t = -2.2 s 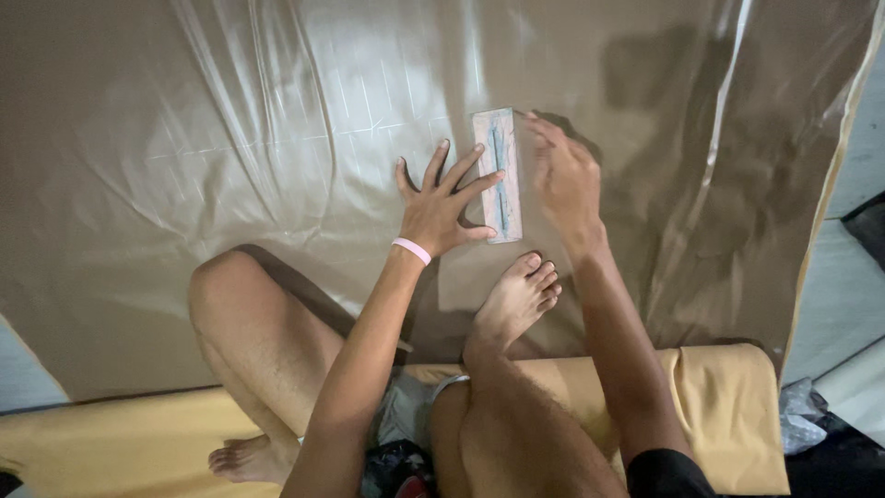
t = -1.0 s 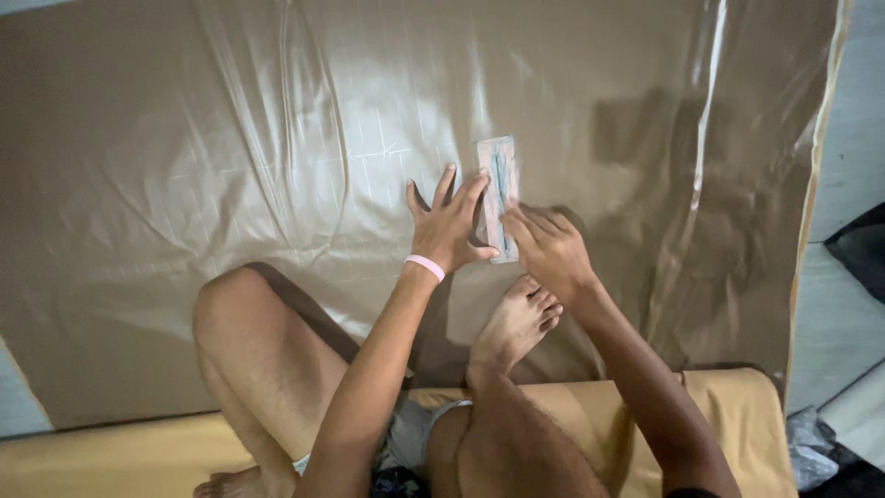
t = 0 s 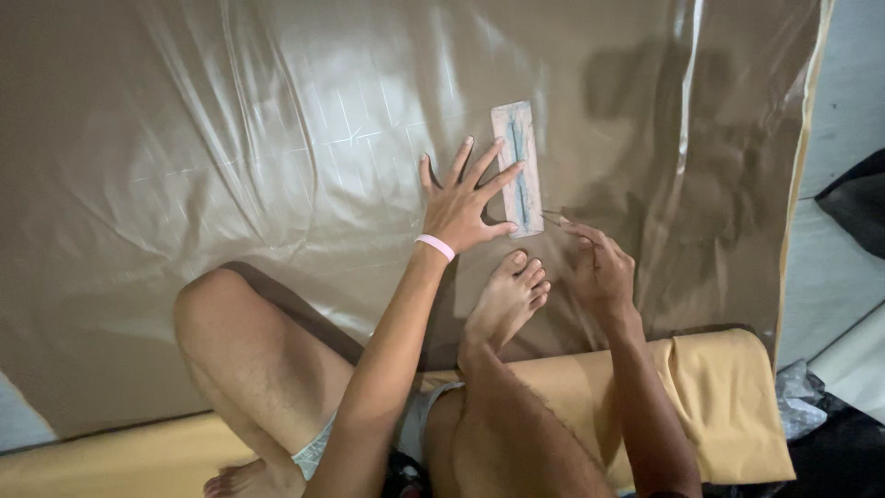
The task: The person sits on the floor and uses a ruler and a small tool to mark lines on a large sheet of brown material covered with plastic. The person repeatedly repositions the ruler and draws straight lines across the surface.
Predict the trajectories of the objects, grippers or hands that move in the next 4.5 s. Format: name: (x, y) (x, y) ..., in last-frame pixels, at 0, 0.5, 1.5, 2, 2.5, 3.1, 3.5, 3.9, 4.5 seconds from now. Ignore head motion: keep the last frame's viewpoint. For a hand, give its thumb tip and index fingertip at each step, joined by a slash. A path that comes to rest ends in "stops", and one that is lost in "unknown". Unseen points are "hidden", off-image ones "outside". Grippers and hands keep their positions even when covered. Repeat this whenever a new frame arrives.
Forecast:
pinkish rectangular ruler template with blue slot: (517, 169) (515, 168) (514, 169) (513, 169) (513, 171) (511, 169) (513, 170) (549, 164) (550, 166)
small thin marking tool: (555, 217) (549, 220) (553, 209) (536, 108) (520, 244) (519, 167) (531, 233) (570, 218) (572, 222)
left hand: (513, 237)/(520, 166) (514, 237)/(520, 165) (513, 231)/(519, 167) (509, 232)/(515, 168) (509, 231)/(515, 170) (509, 230)/(494, 147) (508, 230)/(498, 152) (545, 226)/(555, 164) (546, 231)/(557, 167)
right hand: (585, 237)/(572, 226) (578, 236)/(566, 224) (583, 224)/(570, 214) (551, 131)/(544, 118) (542, 274)/(530, 251) (534, 194)/(522, 177) (550, 259)/(537, 238) (599, 244)/(584, 223) (600, 240)/(588, 227)

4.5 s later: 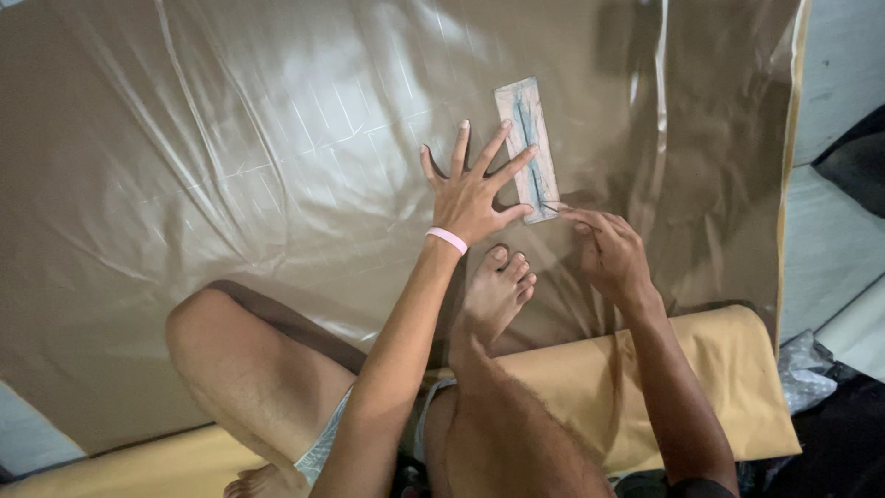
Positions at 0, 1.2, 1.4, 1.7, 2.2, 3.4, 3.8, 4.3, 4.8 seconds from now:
pinkish rectangular ruler template with blue slot: (527, 151) (526, 150) (524, 149) (526, 149) (527, 148) (568, 139) stops
small thin marking tool: (553, 209) (551, 89) (551, 127) (548, 229) (556, 140) (598, 201) (595, 205) (605, 170) (599, 155)
left hand: (529, 219)/(533, 152) (528, 216)/(530, 149) (525, 217)/(530, 148) (526, 215)/(531, 149) (525, 212)/(511, 130) (566, 206)/(574, 138) unknown
right hand: (583, 225)/(570, 212) (573, 108)/(560, 91) (561, 150)/(554, 123) (573, 253)/(561, 237) (574, 172)/(558, 156) (640, 221)/(621, 209) (636, 221)/(619, 212) (641, 182)/(626, 172) (616, 195)/(605, 163)

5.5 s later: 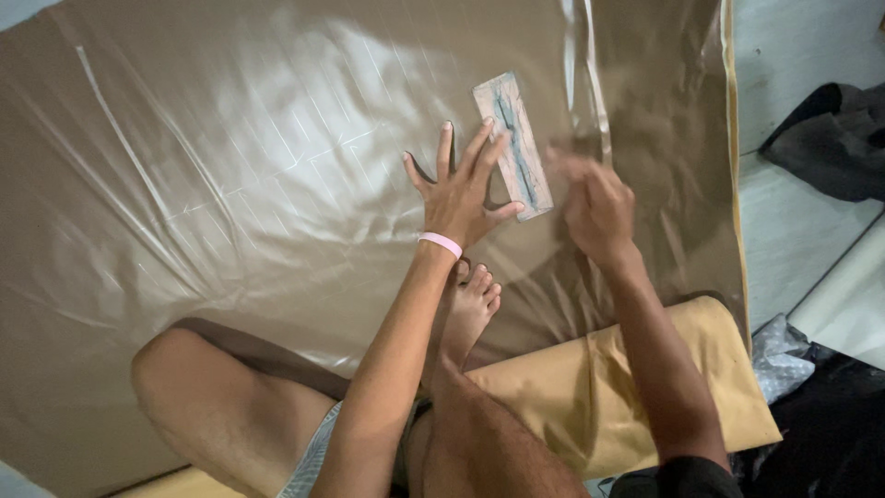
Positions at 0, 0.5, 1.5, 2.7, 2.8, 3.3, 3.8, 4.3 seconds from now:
pinkish rectangular ruler template with blue slot: (513, 147) (512, 147) (554, 133) stops
small thin marking tool: (549, 148) (538, 191) (584, 205) (596, 148) (604, 118) (596, 185) (616, 200) (571, 153)
left hand: (520, 217)/(506, 135) (525, 215)/(491, 128) (557, 205)/(560, 136) (559, 208)/(561, 136) (561, 206)/(562, 134) (559, 207)/(561, 138) (556, 206)/(561, 137) (559, 206)/(529, 127)
right hand: (575, 172)/(557, 160) (562, 218)/(546, 209) (628, 215)/(610, 211) (631, 159)/(613, 149) (627, 131)/(616, 119) (606, 204)/(600, 187) (638, 215)/(620, 203) (595, 173)/(583, 163)

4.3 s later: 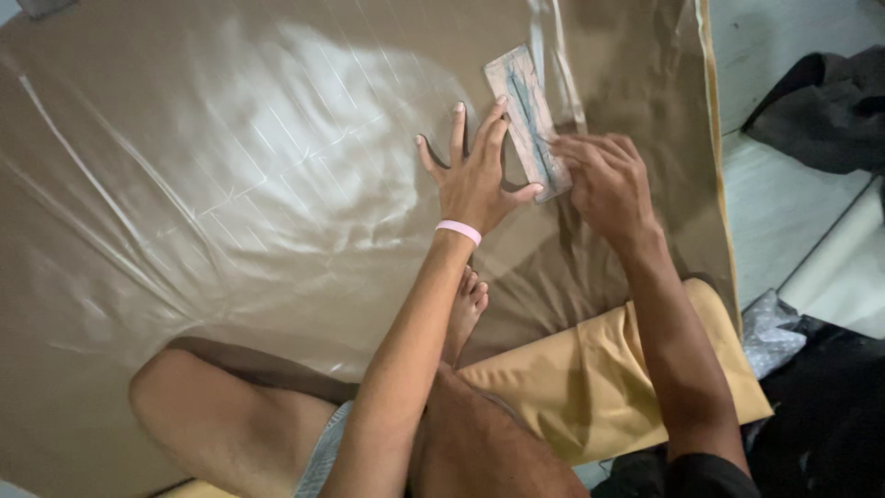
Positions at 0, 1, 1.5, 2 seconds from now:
pinkish rectangular ruler template with blue slot: (528, 125) outside stops
small thin marking tool: (548, 141) (170, 302) (243, 264) (241, 260)
left hand: (540, 195)/(503, 116) (173, 293)/(157, 285) (279, 279)/(252, 259) (276, 274)/(250, 253)
right hand: (573, 161)/(560, 151) (418, 283)/(413, 272) (422, 249)/(424, 235) (408, 207)/(431, 171)

